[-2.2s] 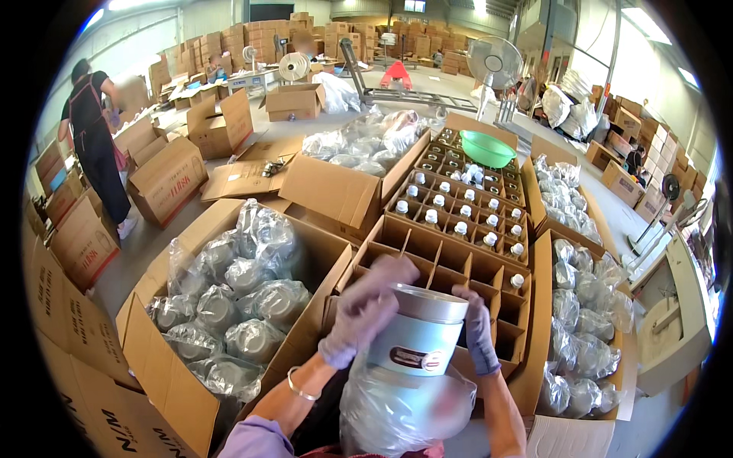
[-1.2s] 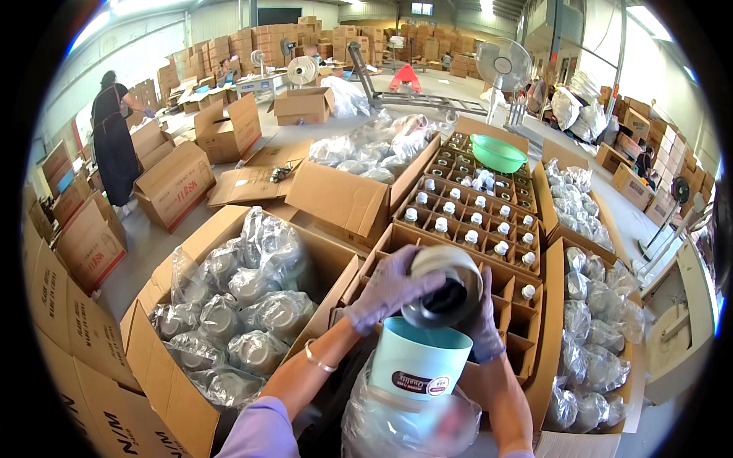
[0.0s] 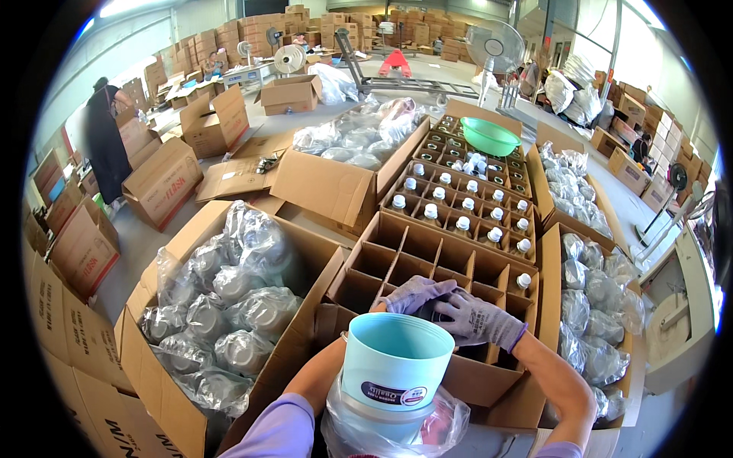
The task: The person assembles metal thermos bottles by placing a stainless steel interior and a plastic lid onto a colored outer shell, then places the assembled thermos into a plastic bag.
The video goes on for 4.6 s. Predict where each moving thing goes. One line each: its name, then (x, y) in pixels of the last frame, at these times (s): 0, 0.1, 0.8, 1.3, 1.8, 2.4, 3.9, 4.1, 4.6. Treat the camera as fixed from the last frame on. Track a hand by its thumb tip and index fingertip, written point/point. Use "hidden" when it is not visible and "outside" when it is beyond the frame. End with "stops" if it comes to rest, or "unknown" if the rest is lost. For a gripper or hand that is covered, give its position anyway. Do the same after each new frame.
light blue thermos shell: (394, 378) (394, 378) (394, 378) (394, 378) (394, 378) (394, 378) (394, 378) (379, 392) (368, 391)
gray round plastic lid: (433, 309) (435, 308) (426, 258) (425, 260) (373, 231) (306, 311) (401, 318) (398, 327) (383, 324)
shiny silver thermos liner: (522, 284) (522, 284) (522, 284) (512, 281) (444, 257) (376, 310) hidden hidden hidden
left hand: (455, 283)/(453, 297) (455, 284)/(455, 297) (418, 257)/(412, 248) (404, 263)/(426, 260) (403, 234)/(439, 233) (350, 342)/(352, 319) (363, 296)/(387, 303) (355, 306)/(382, 319) (347, 299)/(379, 307)
right hand: (447, 337)/(430, 321) (445, 337)/(432, 317) (490, 274)/(486, 278) (517, 282)/(520, 266) (444, 307)/(416, 298) (422, 339)/(423, 265) (460, 321)/(439, 292) (445, 345)/(424, 309) (421, 343)/(410, 315)

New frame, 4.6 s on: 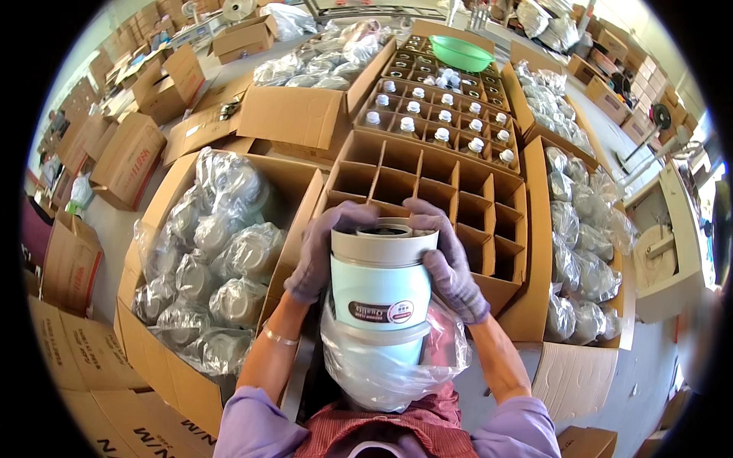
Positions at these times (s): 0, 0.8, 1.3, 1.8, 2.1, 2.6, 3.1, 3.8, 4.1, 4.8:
light blue thermos shell: (379, 315) (404, 334) (414, 354) (420, 344) (427, 340) (429, 351) (412, 324) (404, 328) (386, 322) (390, 319)
gray round plastic lid: (384, 238) (422, 258) (434, 303) (458, 282) (464, 266) (461, 291) (450, 257) (410, 247) (389, 253) (402, 246)
clear plastic bag: (389, 369) (389, 369) (407, 382) (395, 382) (402, 383) (408, 394) (380, 358) (386, 373) stops
left hand: (342, 216)/(376, 221) (416, 243)/(398, 242) (401, 257)/(433, 266) (395, 380)/(374, 313) (419, 390)/(386, 314) (416, 384)/(380, 308) (379, 273)/(388, 277) (444, 256)/(437, 233) (378, 244)/(388, 245) (338, 227)/(375, 223)
right hand: (427, 254)/(410, 226) (468, 251)/(453, 259) (450, 367)/(437, 308) (461, 321)/(456, 263) (463, 299)/(463, 247) (470, 323)/(462, 273) (509, 249)/(468, 249) (449, 233)/(428, 246) (428, 237)/(414, 246) (447, 225)/(426, 231)

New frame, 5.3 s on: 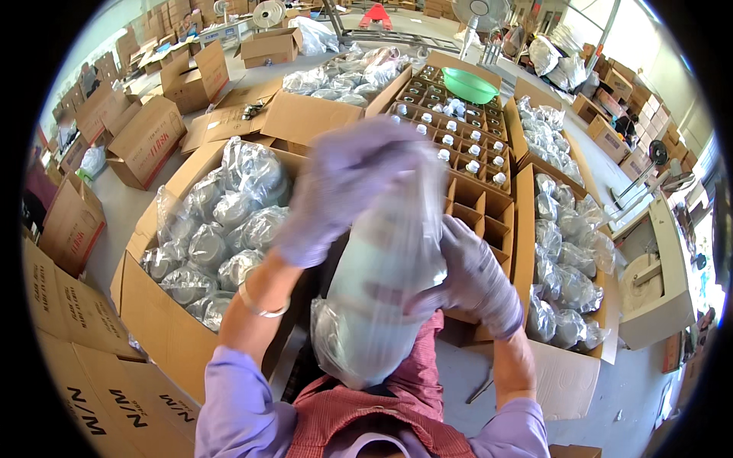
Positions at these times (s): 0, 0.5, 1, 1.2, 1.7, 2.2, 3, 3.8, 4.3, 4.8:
light blue thermos shell: (378, 286) (366, 292) (233, 170) (268, 181) (304, 191) (304, 191) (304, 191) hidden hidden hidden
clear plastic bag: (380, 275) (366, 292) (235, 170) (268, 181) (304, 191) (304, 191) (304, 191) hidden hidden hidden
cardboard box with purple Chinese lettering: (218, 254) (218, 254) (218, 254) (218, 254) (239, 233) (247, 247) (241, 250) (216, 255) (213, 272) (226, 267)
left hand: (407, 162)/(417, 150) (301, 283)/(311, 267) (212, 197)/(211, 190) (253, 208)/(255, 200) (255, 200)/(258, 198) (128, 288)/(122, 301) (110, 314)/(113, 325) (98, 338)/(101, 332) (183, 285)/(177, 270) (190, 272)/(175, 262)
right hand: (408, 293)/(422, 219) (468, 251)/(474, 265) (304, 165)/(314, 167) (320, 191)/(324, 190) (352, 145)/(353, 165) (346, 158)/(348, 163) (327, 158)/(339, 176) (279, 194)/(278, 186) (295, 220)/(299, 202) (302, 270)/(302, 264)

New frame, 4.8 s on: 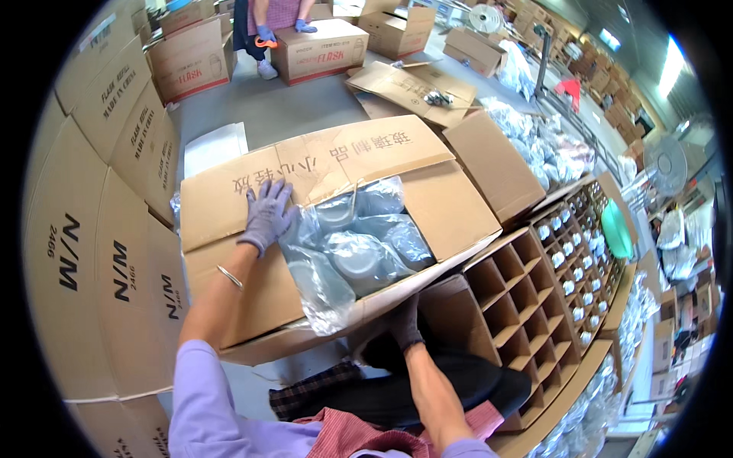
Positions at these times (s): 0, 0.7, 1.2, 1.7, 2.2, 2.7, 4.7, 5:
cardboard box with purple Chinese lettering: (338, 240) (351, 246) (349, 241) (362, 203) (226, 250) stops
red-striped cardboard box with dividers: (510, 315) (510, 315) (510, 315) (510, 315) (509, 316) (575, 197) (339, 152) (390, 148)
white foam sheet: hidden hidden hidden hidden hidden hidden (370, 174) (420, 201)
left hand: (293, 209)/(285, 185) (296, 261)/(297, 214) (310, 260)/(303, 223) (328, 177)/(326, 157) (468, 306)/(470, 293) (450, 265)/(380, 232) outside outside/(351, 4)
right hand: (398, 294)/(397, 283) (368, 327)/(419, 278) (329, 275)/(347, 241) (502, 350)/(514, 337) (422, 380)/(424, 375) (559, 351)/(579, 350) (412, 281)/(383, 272) (429, 214)/(446, 181)

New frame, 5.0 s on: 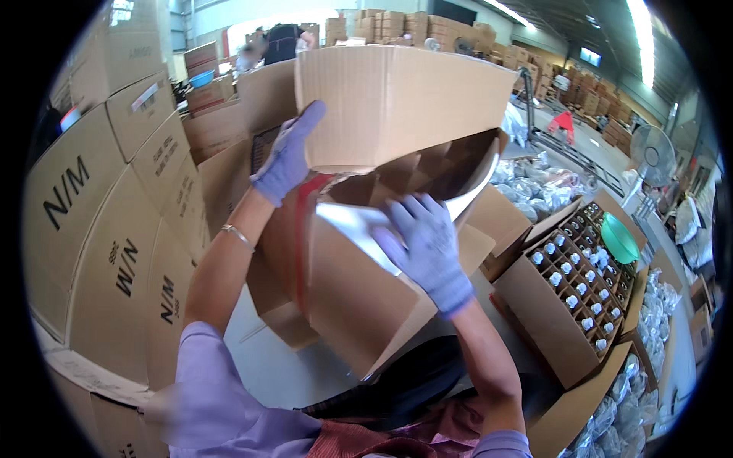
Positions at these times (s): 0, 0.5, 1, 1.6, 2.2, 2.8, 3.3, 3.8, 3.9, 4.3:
cardboard box with purple Chinese lettering: (281, 315) (281, 315) (281, 315) (281, 315) (281, 315) (281, 315) (371, 234) (367, 250) (367, 250) (380, 242)
red-striped cardboard box with dividers: (372, 200) (391, 228) (436, 248) (436, 248) (392, 228) (415, 97) (430, 151) stops
white foam sheet: (384, 223) (562, 297) (355, 203) (256, 183) (224, 260) (224, 260) hidden hidden hidden hidden
left hand: (320, 105)/(336, 113) (412, 238)/(401, 220) (296, 279)/(304, 271) (217, 261)/(227, 256) (302, 273)/(283, 260) (367, 143)/(363, 142) (383, 272)/(389, 245) (341, 270)/(351, 237) (338, 269)/(349, 237) (353, 271)/(354, 241)
right hand: (390, 230)/(400, 211) (606, 372)/(611, 348) (402, 290)/(393, 265) (392, 280)/(422, 249) (441, 271)/(444, 258) (488, 175)/(492, 167) (415, 429)/(417, 427) (373, 452)/(371, 450) (380, 449)/(376, 447) (438, 420)/(444, 417)

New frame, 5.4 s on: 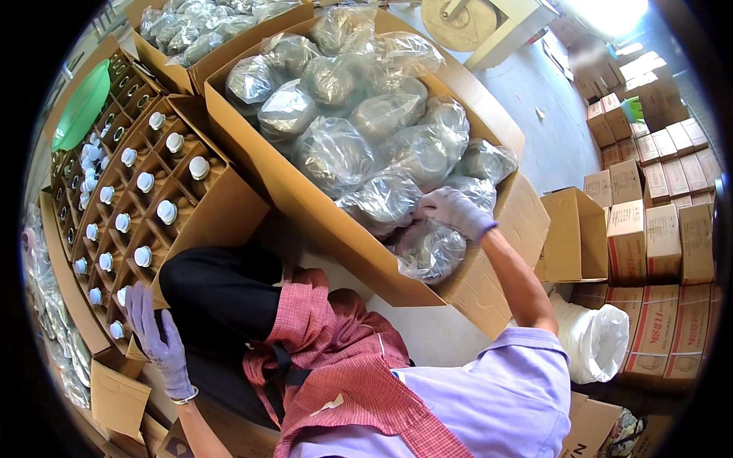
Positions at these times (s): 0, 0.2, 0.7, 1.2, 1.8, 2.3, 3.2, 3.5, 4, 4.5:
pink thermos shell: (467, 197) (464, 197) (517, 193) (142, 354) (180, 335) (171, 356) (166, 344) stops
gray round plastic lid: hidden hidden (622, 197) (78, 269) (125, 282) (135, 289) (123, 276) (114, 234) (122, 228) (110, 199)
clear plastic bag: (467, 195) (464, 192) (552, 189) (114, 355) (245, 374) (228, 383) stops
left hand: (156, 313)/(142, 288) (166, 309)/(156, 284) (164, 273)/(160, 246) (65, 320)/(60, 300) (82, 284)/(105, 271) (122, 299)/(122, 290) (99, 346)/(80, 317) (95, 282)/(82, 243) (99, 218)/(106, 215) (107, 219)/(97, 213)
right hand: (428, 213)/(426, 210) (417, 217)/(414, 213) (541, 190)/(518, 159) (206, 228)/(188, 209) (306, 350)/(260, 297) (147, 250)/(147, 262) (145, 221)/(136, 200) (133, 170)/(125, 189) (143, 232)/(118, 228) (184, 168)/(189, 157)

